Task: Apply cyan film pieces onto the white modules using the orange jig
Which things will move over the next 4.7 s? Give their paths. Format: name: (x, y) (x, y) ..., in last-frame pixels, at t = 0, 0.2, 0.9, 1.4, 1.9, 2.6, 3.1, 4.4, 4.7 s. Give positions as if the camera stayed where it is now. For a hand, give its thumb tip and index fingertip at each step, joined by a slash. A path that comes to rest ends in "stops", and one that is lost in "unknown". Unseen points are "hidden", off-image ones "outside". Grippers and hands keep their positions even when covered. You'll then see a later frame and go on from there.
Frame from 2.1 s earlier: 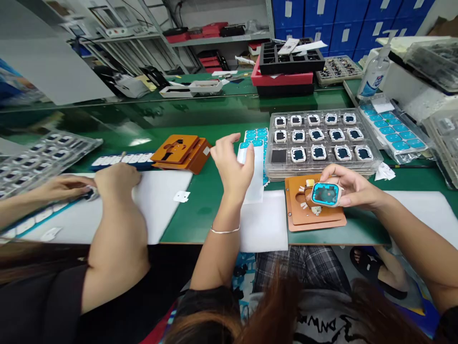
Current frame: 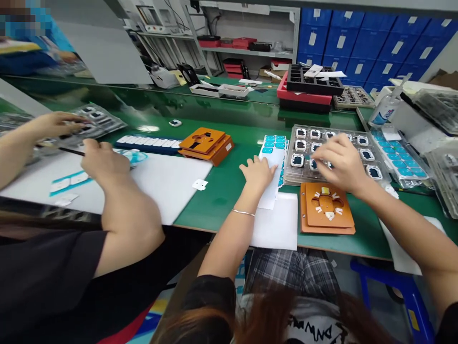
white square module: (301, 145) (301, 145) (301, 145) (301, 145) (301, 145) (313, 149) (338, 193) (327, 201) (327, 202)
cyan film piece: hidden (324, 198) (325, 204) (328, 204) (327, 206) (330, 209) (327, 206) stops
left hand: (276, 165)/(265, 161) (277, 160)/(276, 159) (322, 210)/(321, 205) (326, 221)/(325, 208) (328, 224)/(327, 212) (327, 230)/(326, 212) (328, 226)/(325, 212) (327, 217)/(323, 192) (326, 215)/(323, 193)
right hand: (316, 160)/(306, 162) (335, 199)/(323, 198) (334, 213)/(330, 218) (337, 212)/(329, 217) (344, 167)/(336, 170) (310, 151)/(304, 151) (342, 207)/(348, 200) (332, 212)/(331, 204) (331, 211)/(329, 205)

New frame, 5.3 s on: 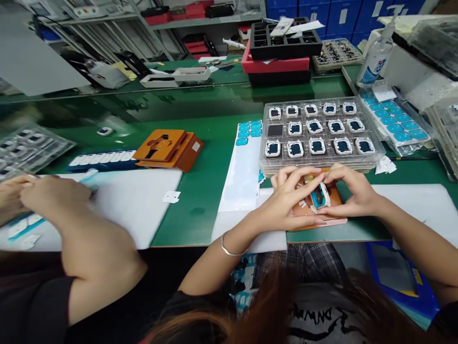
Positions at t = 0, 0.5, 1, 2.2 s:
white square module: (321, 196) (332, 183) (339, 177) hidden
cyan film piece: (316, 198) (330, 183) (337, 177) hidden
mostly empty white backing sheet: (241, 172) (241, 172) (241, 172) (232, 141)
left hand: (325, 227)/(329, 177) (317, 206)/(324, 180) (278, 159)/(278, 151) (244, 144)/(228, 123)
right hand: (319, 212)/(324, 187) (341, 194)/(329, 171) (351, 184)/(331, 167) (275, 135)/(267, 134)

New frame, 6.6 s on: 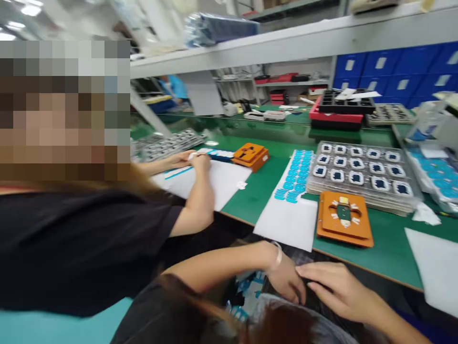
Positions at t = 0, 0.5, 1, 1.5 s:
white square module: (356, 152) (356, 152) (356, 149) (349, 183)
left hand: (305, 290)/(313, 287) (305, 160)/(308, 160) (311, 155)/(317, 157) (331, 172)/(333, 174)
right hand: (316, 286)/(294, 275) (379, 157)/(365, 159) (353, 155)/(354, 152) (361, 182)/(356, 179)

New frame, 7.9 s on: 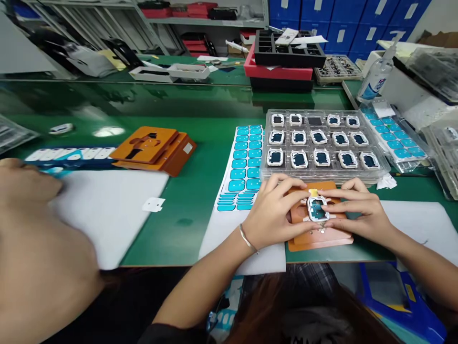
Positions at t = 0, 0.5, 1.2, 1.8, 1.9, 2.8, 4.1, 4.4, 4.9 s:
white square module: (318, 208) (317, 208) (317, 210) (335, 207) (336, 205) (337, 107) (317, 121) stops
cyan film piece: (318, 210) (318, 210) (317, 210) (333, 206) (334, 204) (332, 107) hidden hidden hidden
cyan film piece: hidden hidden hidden hidden hidden hidden hidden (254, 179) (324, 211)
left hand: (321, 228)/(313, 197) (320, 225)/(314, 197) (319, 225)/(311, 202) (329, 257)/(334, 187) (328, 258)/(336, 189) (250, 162)/(238, 154) (260, 191)/(251, 185) (254, 185)/(257, 176) (318, 217)/(329, 215)
right hand: (325, 219)/(320, 210) (326, 220)/(319, 211) (324, 221)/(321, 214) (337, 221)/(337, 186) (343, 221)/(337, 186) (335, 115)/(331, 96) (310, 147)/(306, 148) stops

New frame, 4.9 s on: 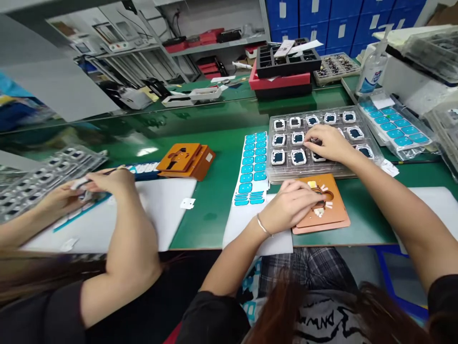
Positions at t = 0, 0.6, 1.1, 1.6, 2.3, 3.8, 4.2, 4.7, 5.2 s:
white square module: (295, 122) (295, 122) (295, 122) (311, 158) (322, 187) (313, 196) (319, 195) (337, 185) (336, 194)
cyan film piece: (320, 198) (316, 199) (318, 199) (317, 201) (315, 200) (315, 198) (317, 198) (336, 184) (336, 192)
left hand: (314, 203)/(325, 201) (319, 217)/(320, 203) (318, 220)/(321, 205) (319, 224)/(318, 206) (318, 224)/(315, 206) (315, 212)/(310, 189) (326, 226)/(324, 182) (255, 165)/(247, 162) (266, 178)/(257, 177)
right hand: (305, 144)/(303, 146) (311, 134)/(306, 135) (294, 129)/(292, 125) (323, 164)/(316, 156) (339, 191)/(331, 185) (322, 207)/(319, 198) (320, 209)/(321, 189) (348, 193)/(336, 172) (349, 200)/(336, 182)

